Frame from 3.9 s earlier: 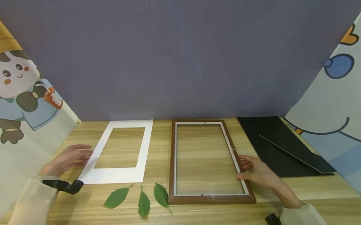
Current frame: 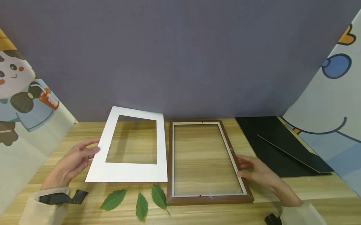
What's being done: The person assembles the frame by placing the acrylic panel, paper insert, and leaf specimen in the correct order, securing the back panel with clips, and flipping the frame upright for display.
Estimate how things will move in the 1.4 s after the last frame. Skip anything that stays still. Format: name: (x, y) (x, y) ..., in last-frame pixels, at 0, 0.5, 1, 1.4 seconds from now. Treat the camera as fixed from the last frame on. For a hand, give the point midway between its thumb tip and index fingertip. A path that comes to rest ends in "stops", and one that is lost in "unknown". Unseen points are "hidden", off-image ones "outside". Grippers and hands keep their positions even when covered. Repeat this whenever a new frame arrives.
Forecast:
white paper mat: hidden hidden (150, 140) (161, 142)

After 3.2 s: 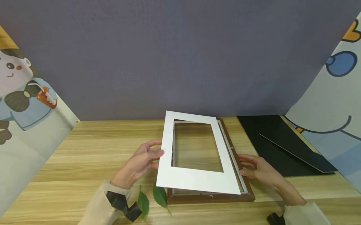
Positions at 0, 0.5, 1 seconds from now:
left hand: (165, 149) (171, 152) (175, 152)

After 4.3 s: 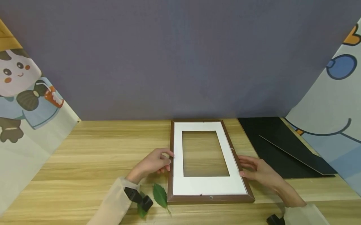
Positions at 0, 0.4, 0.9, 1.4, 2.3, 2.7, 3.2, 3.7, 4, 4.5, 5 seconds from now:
green leaf: (113, 198) (113, 198) (113, 198) (113, 198) (113, 198) (113, 198) (113, 198) (116, 200) (121, 198) (134, 192) (138, 186)
left hand: (173, 161) (165, 162) (152, 162) (142, 169) (136, 180) (135, 182) (133, 183) (134, 183) (134, 180) (138, 173) (140, 168)

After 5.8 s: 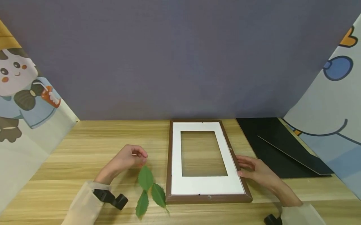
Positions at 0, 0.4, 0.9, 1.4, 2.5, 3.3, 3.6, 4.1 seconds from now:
green leaf: (146, 178) (150, 174) (163, 166) (173, 160) (188, 140) (190, 139) stops
left hand: (147, 160) (150, 157) (160, 151) (169, 147) (179, 133) stops

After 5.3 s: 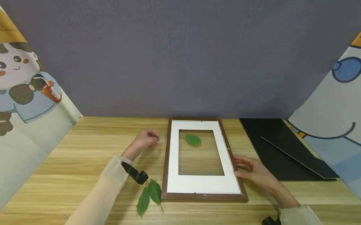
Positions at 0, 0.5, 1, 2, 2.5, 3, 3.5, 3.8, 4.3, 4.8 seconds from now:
green leaf: (155, 192) (155, 192) (155, 192) (155, 192) (154, 188) (152, 178) (153, 171) (157, 167) (168, 163) (181, 158)
left hand: (160, 138) (155, 153) (153, 169) (155, 180) (151, 177) (147, 170) (147, 162) (150, 158) (161, 155) (173, 152)

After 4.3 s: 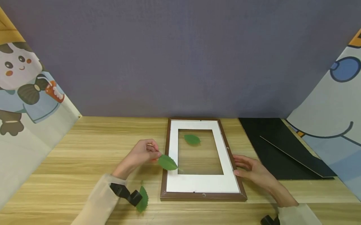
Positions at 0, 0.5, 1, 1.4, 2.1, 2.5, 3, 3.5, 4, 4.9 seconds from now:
green leaf: (168, 162) (180, 157) (189, 151) stops
left hand: (160, 154) (172, 151) (181, 149) (182, 149) (182, 149) (181, 149) (169, 148) (155, 158) (147, 173) (147, 182)

